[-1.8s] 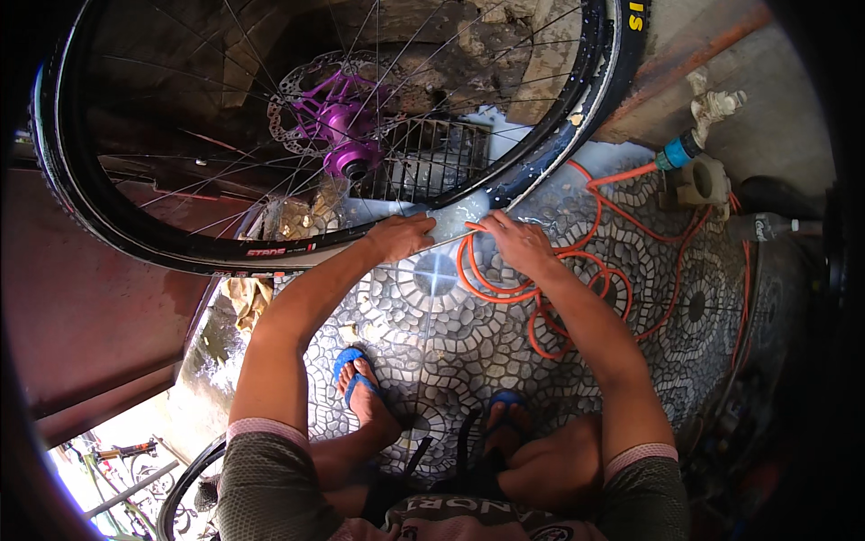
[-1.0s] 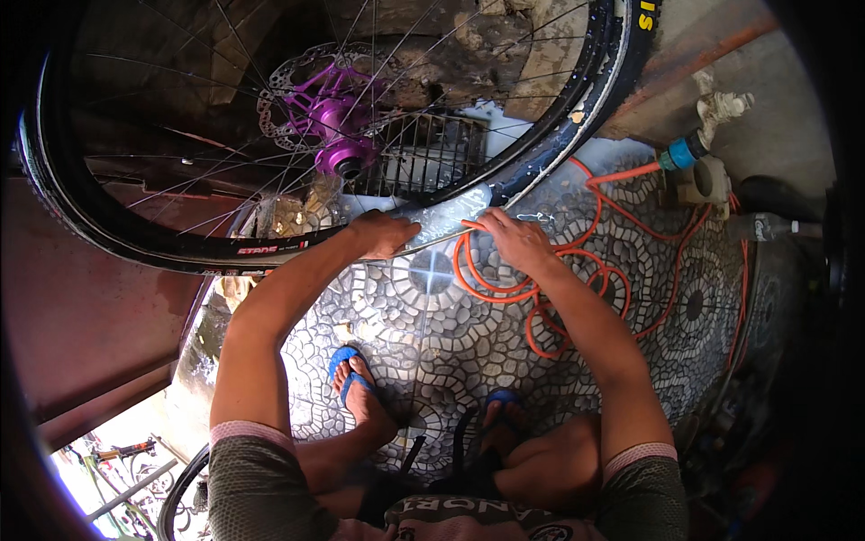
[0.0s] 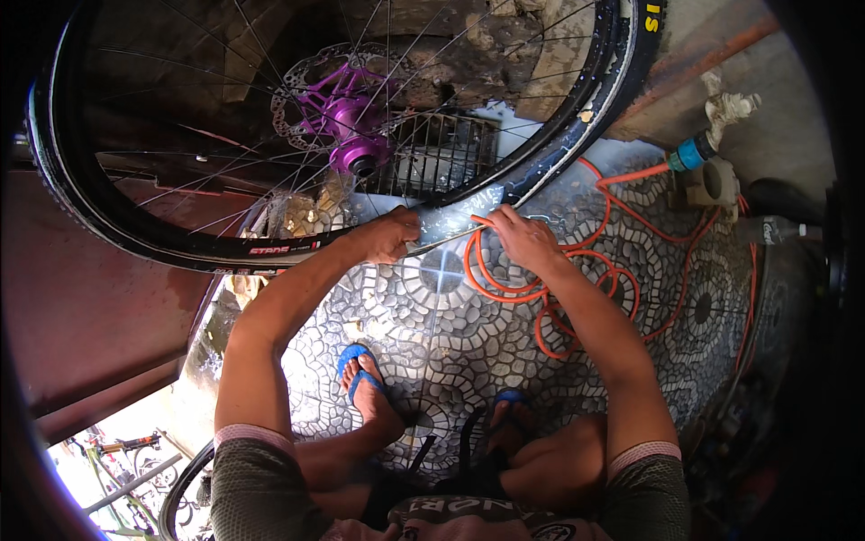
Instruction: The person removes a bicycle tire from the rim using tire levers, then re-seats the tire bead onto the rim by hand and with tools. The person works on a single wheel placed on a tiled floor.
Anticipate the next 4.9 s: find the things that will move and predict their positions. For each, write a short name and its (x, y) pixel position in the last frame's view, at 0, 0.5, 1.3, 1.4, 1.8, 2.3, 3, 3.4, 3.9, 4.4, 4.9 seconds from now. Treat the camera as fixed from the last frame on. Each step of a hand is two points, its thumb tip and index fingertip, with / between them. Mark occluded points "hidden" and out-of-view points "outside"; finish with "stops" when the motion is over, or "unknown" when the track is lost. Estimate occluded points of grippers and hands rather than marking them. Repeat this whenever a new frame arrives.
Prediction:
left hand: (401, 247)/(412, 241) (390, 247)/(407, 234) (401, 255)/(418, 249) (405, 253)/(424, 245) (400, 249)/(414, 241) (394, 251)/(406, 240) (398, 252)/(407, 246) (396, 250)/(402, 245) (396, 253)/(409, 245) (390, 250)/(398, 241) (383, 251)/(388, 244)
right hand: (503, 231)/(496, 220) (499, 229)/(497, 219) (477, 242)/(478, 229) (467, 249)/(469, 235) stops

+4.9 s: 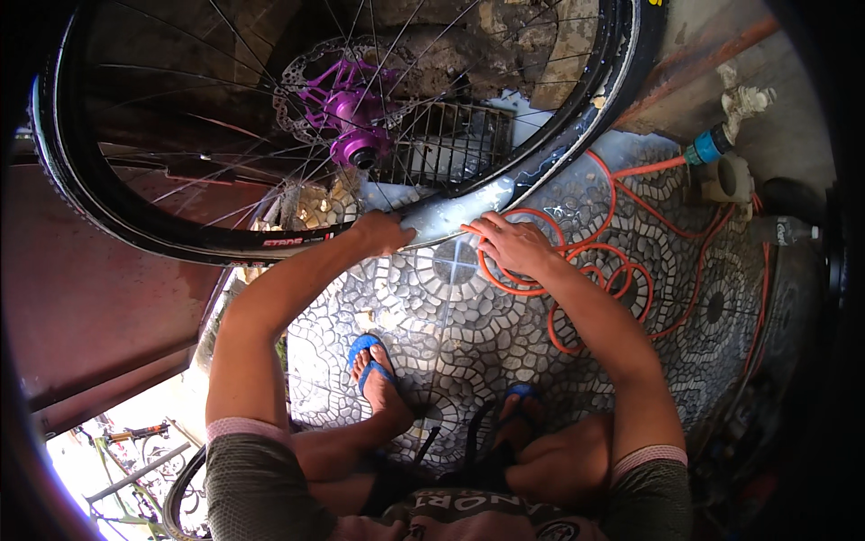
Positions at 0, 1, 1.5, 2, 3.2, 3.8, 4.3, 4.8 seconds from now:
bicycle wheel with black tire and purple hub: (349, 103) (352, 105) (345, 102) (344, 104) (351, 107) (346, 103) (346, 103) (400, 86)
orange water hose: (562, 277) (562, 276) (562, 273) (559, 274) (572, 268) (537, 266) (503, 288) (551, 268)
left hand: (395, 241)/(401, 234) (408, 236)/(409, 233) (404, 242)/(407, 239) (399, 242)/(402, 238) (307, 308)/(295, 300) (294, 345)/(285, 340) (338, 282)/(367, 276) (344, 261)/(338, 250)
right hand: (482, 246)/(476, 224) (481, 248)/(477, 225) (479, 248)/(475, 225) (476, 247)/(472, 224) (437, 252)/(436, 244) (397, 275)/(392, 259) (356, 274)/(357, 268) (423, 242)/(423, 232)

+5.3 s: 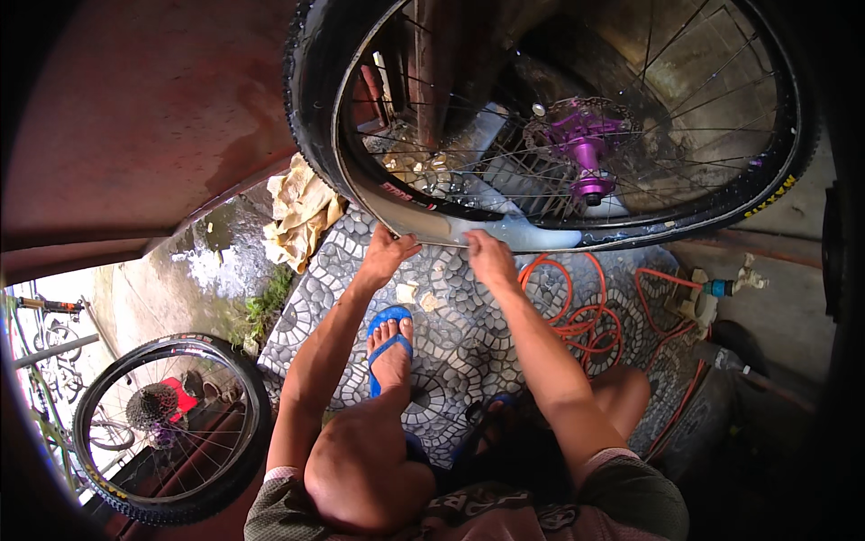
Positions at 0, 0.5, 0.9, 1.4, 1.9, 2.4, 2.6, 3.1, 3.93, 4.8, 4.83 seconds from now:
bicycle wheel with black tire and purple hub: (578, 135) (568, 128) (574, 133) (578, 130) (570, 131) (566, 131) (563, 129) (564, 129) (561, 134) (569, 144) (568, 142)
orange water hose: (576, 314) (566, 310) (570, 309) (573, 315) (574, 315) (590, 311) (575, 308) (567, 322) (556, 322) (547, 327) (547, 326)
left hand: (412, 235)/(407, 215) (397, 213)/(378, 198) (327, 186)/(320, 155) (329, 193)/(304, 145) (327, 200)/(302, 149) (328, 202)/(302, 150) (330, 200)/(302, 150) (411, 258)/(425, 266) (398, 223)/(392, 222) (411, 251)/(411, 237) (409, 250)/(410, 236)
right hand: (466, 238)/(462, 231) (433, 221)/(425, 221) (413, 220)/(407, 204) (382, 201)/(373, 187) (455, 226)/(449, 225) (522, 237)/(519, 235) (472, 231)/(468, 230) (419, 270)/(420, 253) (463, 234)/(472, 238) (446, 240)/(457, 246) (446, 241)/(457, 245)

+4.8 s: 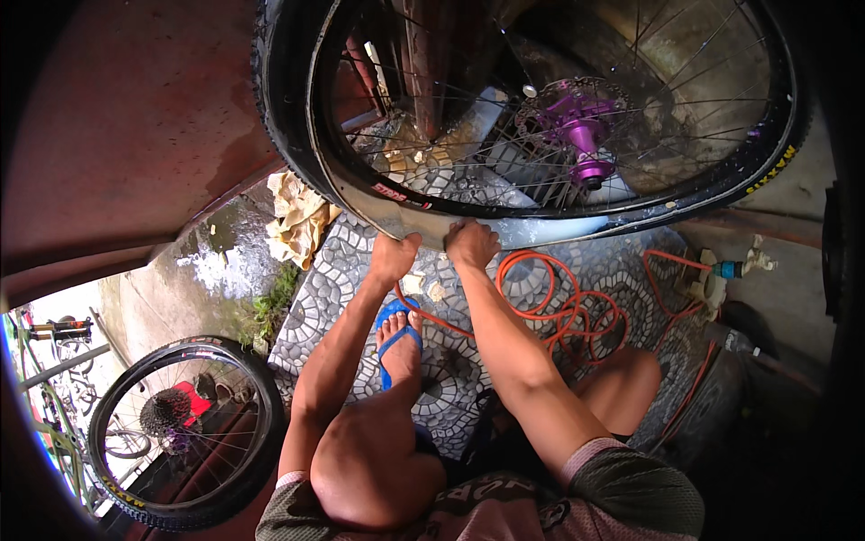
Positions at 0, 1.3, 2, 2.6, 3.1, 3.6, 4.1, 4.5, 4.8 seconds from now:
bicycle wheel with black tire and purple hub: (573, 122) (573, 117) (582, 124) (578, 125) (576, 124) (577, 124) (577, 120) (579, 113) (555, 109)
orange water hose: (558, 308) (560, 305) (563, 307) (558, 308) (557, 309) (559, 309) (554, 305) (564, 307) (546, 293)
left hand: (417, 236)/(417, 222) (414, 228)/(413, 217) (416, 236)/(416, 223) (415, 235)/(419, 220) (418, 235)/(421, 221) (413, 233)/(415, 223) (426, 235)/(426, 224) (434, 227)/(430, 214) (435, 224)/(420, 211)
right hand: (455, 225)/(465, 230) (456, 225)/(460, 227) (443, 223)/(463, 225) (446, 227)/(460, 224) (441, 227)/(455, 227) (433, 224)/(432, 224) (442, 230)/(453, 232) (443, 219)/(447, 221) (443, 218)/(453, 217)

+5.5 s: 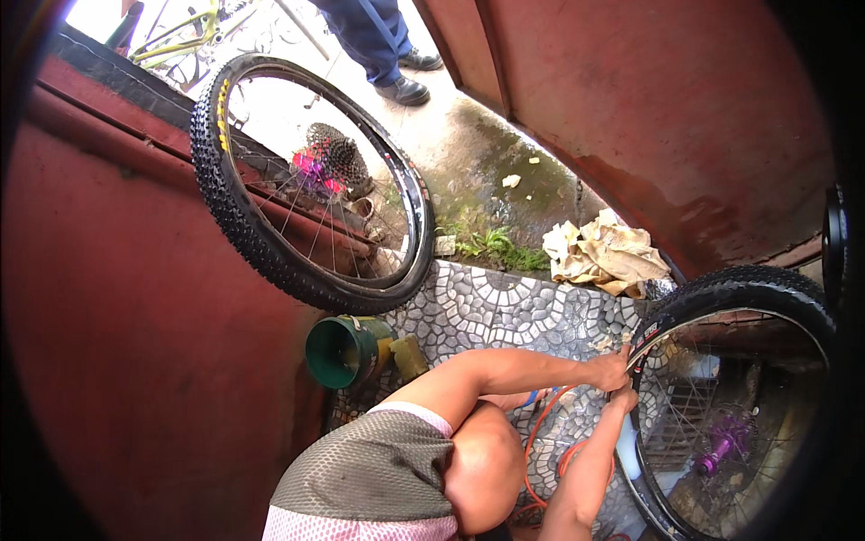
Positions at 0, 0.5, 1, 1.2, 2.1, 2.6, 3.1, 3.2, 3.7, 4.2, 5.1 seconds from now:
bicycle wheel with black tire and purple hub: (730, 426) (728, 433) (726, 428) (727, 430) (725, 434) (726, 435) (726, 433) (725, 434) (722, 424) (716, 428) (715, 438)
orange water hose: (561, 463) (558, 465) (560, 461) (559, 462) (564, 461) (565, 462) (564, 459) (563, 461) (591, 486) (583, 488) (578, 495)
left hand: (623, 378)/(622, 346) (625, 377)/(619, 348) (621, 376)/(619, 346) (620, 375)/(618, 346) (621, 377)/(619, 345) (621, 372)/(617, 339) (620, 371)/(615, 339) (618, 370)/(614, 338) (609, 368)/(608, 354) stops
right hand: (628, 373)/(618, 378) (626, 371)/(618, 370) (618, 377)/(620, 382) (617, 373)/(618, 378) (619, 371)/(611, 376) (616, 381)/(620, 382) (614, 379)/(619, 381) (612, 376)/(616, 382) (609, 373)/(599, 380) (607, 370)/(606, 381) (611, 372)/(607, 372)

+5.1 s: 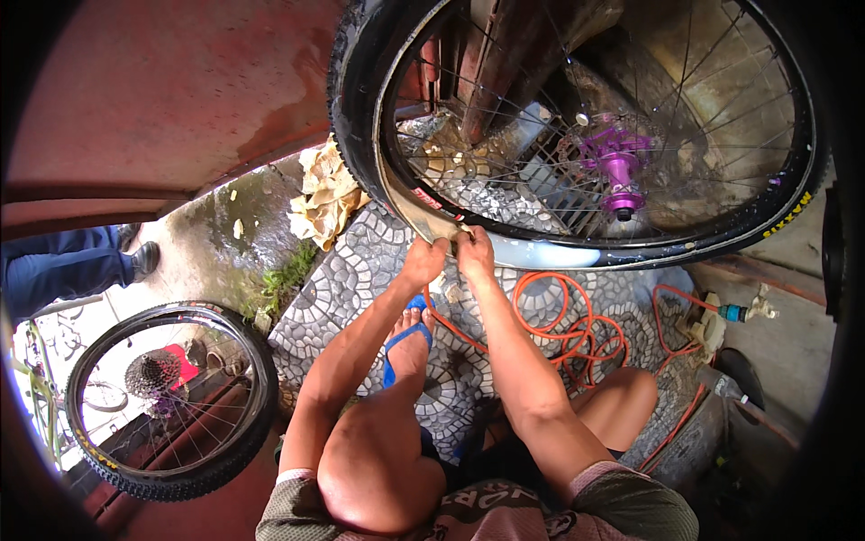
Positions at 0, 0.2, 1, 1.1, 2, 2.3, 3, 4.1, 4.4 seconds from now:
bicycle wheel with black tire and purple hub: (611, 149) (599, 144) stops
beige strip of dried sealant: (464, 230) (454, 227) (440, 224) (449, 221) (431, 215) (423, 215) (413, 211) (419, 200) (418, 204)
left hand: (437, 239)/(439, 231) (430, 239)/(432, 231) (433, 245)/(412, 213) (433, 247)/(414, 213) (440, 250)/(413, 208) (434, 251)/(414, 209) (429, 248)/(410, 213) (434, 246)/(422, 225) (429, 245)/(415, 225)
right hand: (456, 231)/(457, 232) (448, 228)/(452, 232) (431, 228)/(430, 229) (427, 225)/(426, 228) (411, 215)/(410, 223) (397, 215)/(398, 217) (390, 210)/(391, 205) (386, 203)/(391, 210) (391, 212)/(393, 220)

